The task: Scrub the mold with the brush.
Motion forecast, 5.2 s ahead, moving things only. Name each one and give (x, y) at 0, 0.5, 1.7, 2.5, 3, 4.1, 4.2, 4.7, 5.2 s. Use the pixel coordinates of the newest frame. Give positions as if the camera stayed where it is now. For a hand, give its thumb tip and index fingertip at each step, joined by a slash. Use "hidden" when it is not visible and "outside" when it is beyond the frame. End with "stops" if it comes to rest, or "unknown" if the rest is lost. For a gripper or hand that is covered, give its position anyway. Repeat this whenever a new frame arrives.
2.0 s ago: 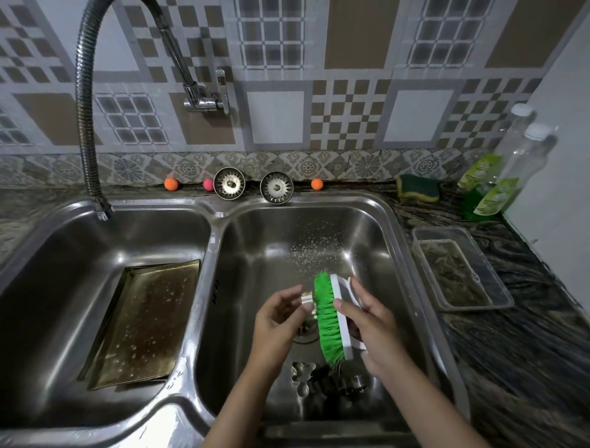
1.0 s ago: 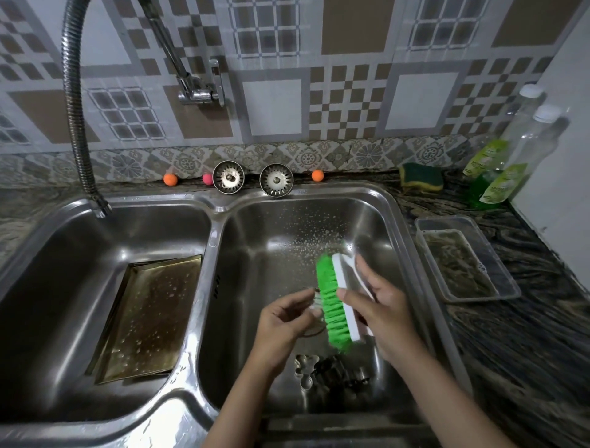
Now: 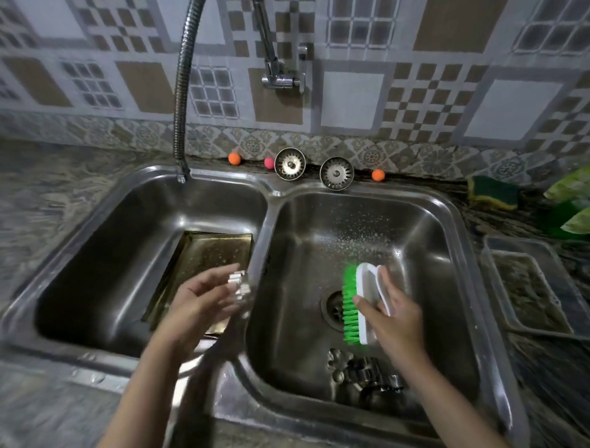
green and white scrub brush: (361, 304) (350, 328) (401, 342) (531, 274) (516, 276) (391, 292) (404, 284) (392, 300) (379, 323)
flower-shaped metal mold: (240, 285) (183, 338) (193, 341) stops
lobed metal mold: (336, 366) (336, 366) hidden (343, 307) (371, 295) (367, 300) (376, 301) (356, 302) (362, 295)
left hand: (242, 292)/(241, 270) (187, 338)/(192, 326) (336, 369)/(348, 337) (351, 326)/(355, 298) (382, 301)/(377, 284) (373, 295)/(377, 286) (375, 301)/(380, 292) (368, 319)/(362, 280) (362, 296)/(361, 275)
right hand: (355, 301)/(378, 267) (342, 325)/(361, 290) (396, 334)/(418, 303) (517, 267)/(559, 230) (501, 273)/(524, 239) (385, 284)/(414, 256) (394, 276)/(426, 250) (385, 293)/(399, 258) (383, 304)/(390, 290)

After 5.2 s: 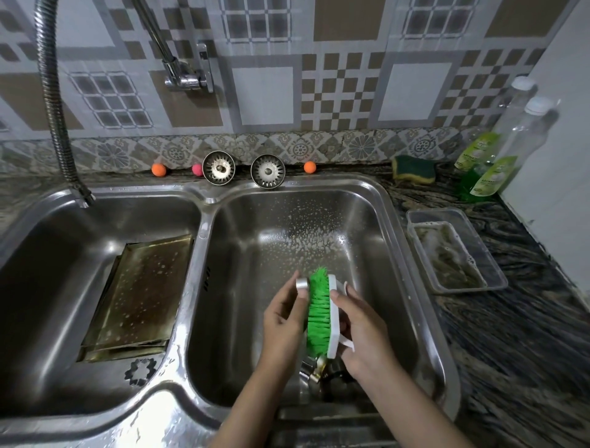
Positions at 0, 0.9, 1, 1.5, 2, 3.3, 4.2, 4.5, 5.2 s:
green and white scrub brush: (325, 314) (329, 287) (324, 284) (308, 320) (329, 302) (441, 246) (343, 276) (344, 276) (337, 296)
lobed metal mold: (302, 291) (307, 310) (293, 309) (146, 352) hidden (150, 363) stops
rounded metal mold: (307, 369) (307, 369) (307, 369) (307, 369) (307, 369) (333, 290) (311, 297) (319, 302) (306, 302)
left hand: (305, 291)/(302, 270) (308, 305)/(311, 287) (292, 304)/(295, 286) (141, 359)/(142, 345) (185, 300)/(180, 291) (345, 306)/(339, 271) (310, 292)/(310, 275) (321, 297)/(320, 278) (297, 282)/(323, 289)
right hand: (326, 295)/(334, 279) (320, 281)/(343, 251) (314, 281)/(338, 250) (301, 316)/(317, 279) (322, 297)/(341, 265) (429, 244)/(442, 215) (336, 266)/(354, 238) (334, 270)/(357, 241) (328, 291)/(348, 257)

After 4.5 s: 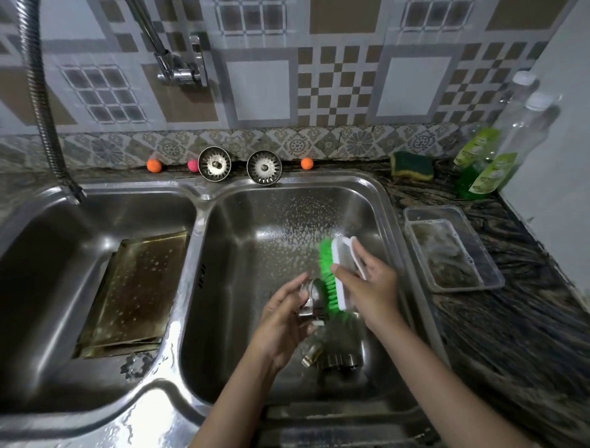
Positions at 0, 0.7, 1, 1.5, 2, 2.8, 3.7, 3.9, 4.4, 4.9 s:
green and white scrub brush: (338, 274) (331, 294) (334, 291) (337, 279) (332, 276) (313, 318) (361, 309) (374, 303) (436, 244) (450, 231)
rounded metal mold: (313, 300) (300, 300) (307, 299) (306, 309) (301, 310) (130, 361) hidden hidden hidden hidden
small gold-tinted metal mold: (313, 354) (313, 354) (313, 354) (313, 354) (313, 354) (313, 354) (316, 344) (317, 342) (332, 291) (335, 290)
left hand: (314, 295)/(314, 276) (291, 280)/(317, 287) (306, 284)/(308, 277) (314, 303)/(314, 286) (297, 307)/(303, 286) (148, 362)/(132, 357) (316, 357)/(320, 340) (315, 360)/(323, 332) (340, 312)/(338, 270) (345, 307)/(340, 277)
right hand: (329, 268)/(352, 239) (322, 289)/(342, 255) (326, 288)/(346, 252) (325, 269)/(347, 244) (322, 267)/(347, 239) (305, 311)/(323, 278) (357, 301)/(379, 272) (368, 293)/(391, 265) (425, 239)/(443, 212) (439, 229)/(456, 197)

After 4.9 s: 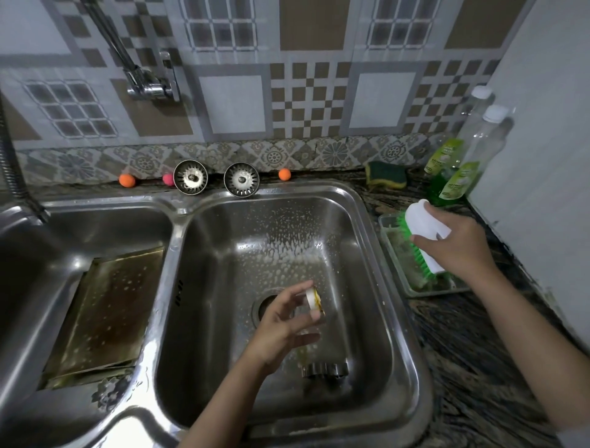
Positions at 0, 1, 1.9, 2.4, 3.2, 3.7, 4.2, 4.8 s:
green and white scrub brush: (422, 237) (328, 278) (308, 280) (317, 278) (309, 312) (301, 311) (311, 298) (307, 293)
small gold-tinted metal mold: (313, 301) (300, 322) (294, 326) (283, 317) (270, 302) (275, 313) (286, 330) (210, 316)
left hand: (324, 317)/(318, 287) (303, 320)/(303, 301) (293, 320)/(297, 306) (281, 313)/(289, 296) (278, 309)/(264, 285) (268, 301)/(274, 283) (287, 316)/(291, 309) (209, 304)/(210, 293)
right hand: (412, 236)/(426, 204) (321, 273)/(340, 240) (299, 272)/(322, 244) (307, 273)/(332, 246) (307, 295)/(319, 270) (299, 303)/(308, 267) (306, 288)/(324, 261) (298, 288)/(319, 259)

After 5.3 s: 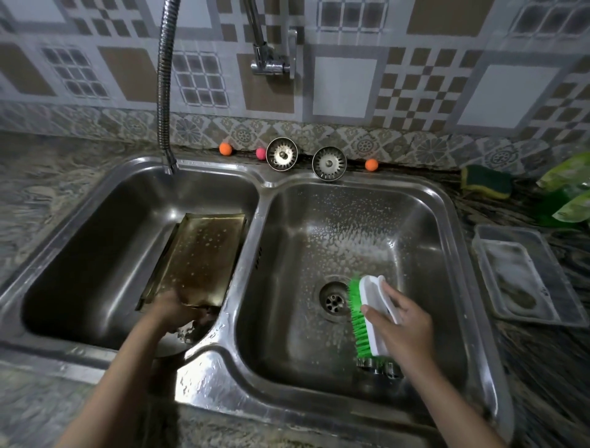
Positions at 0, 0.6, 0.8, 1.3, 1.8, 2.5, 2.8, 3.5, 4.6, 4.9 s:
green and white scrub brush: (369, 317) (425, 310) (437, 309) (543, 257) (522, 264) (415, 284) (419, 282) (417, 286) (402, 298) (404, 291)
scalloped metal mold: (379, 367) (379, 367) (386, 368) (388, 329) (391, 305) (395, 304) (385, 292) (378, 293) (366, 301) (384, 333)
left hand: (208, 315)/(195, 311) (374, 348)/(360, 331) (382, 372)/(368, 357) (386, 332)/(383, 321) (395, 307)/(386, 301) (401, 308)/(402, 280) (388, 293)/(387, 268) (375, 308)/(376, 289) (371, 301)/(369, 277) (389, 331)/(397, 303)
right hand: (362, 309)/(381, 279) (421, 298)/(447, 275) (434, 297)/(461, 274) (539, 247)/(576, 221) (512, 261)/(536, 232) (411, 275)/(436, 246) (415, 272)/(437, 244) (415, 278)/(439, 251) (401, 282)/(417, 264) (404, 273)/(421, 260)

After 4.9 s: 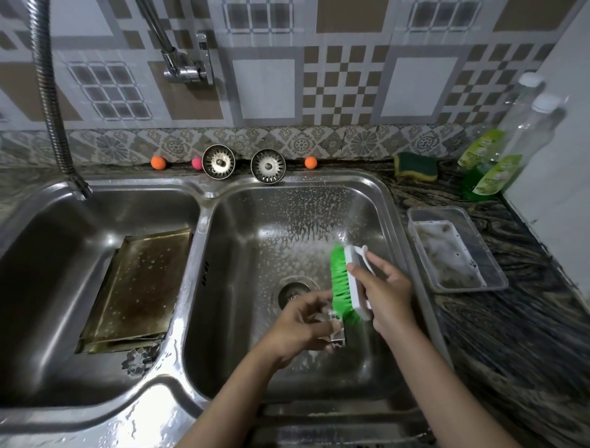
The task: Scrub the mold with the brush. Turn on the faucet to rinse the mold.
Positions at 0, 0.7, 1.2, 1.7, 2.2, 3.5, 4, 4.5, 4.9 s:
green and white scrub brush: (349, 283) (300, 295) (293, 318) (374, 341) (473, 345) hidden hidden hidden hidden
scalloped metal mold: (332, 329) (134, 334) hidden hidden hidden hidden hidden hidden hidden
chrome faucet lever: (206, 58) (206, 58) (206, 58) (206, 58) (206, 58) (193, 53) (210, 55) (201, 74) (201, 74)
left hand: (338, 325)/(343, 296) (140, 331)/(133, 322) (164, 319)/(147, 292) (217, 335)/(182, 296) (220, 338)/(182, 296) (62, 170)/(60, 144) (71, 163)/(54, 137) (63, 170)/(51, 148) (119, 286)/(132, 271)
right hand: (346, 265)/(362, 250) (290, 284)/(307, 260) (285, 308)/(299, 280) (357, 339)/(376, 296) (459, 343)/(482, 301) (176, 74)/(184, 50) (201, 47)/(195, 44) (182, 123)/(176, 94) (117, 338)/(103, 333)

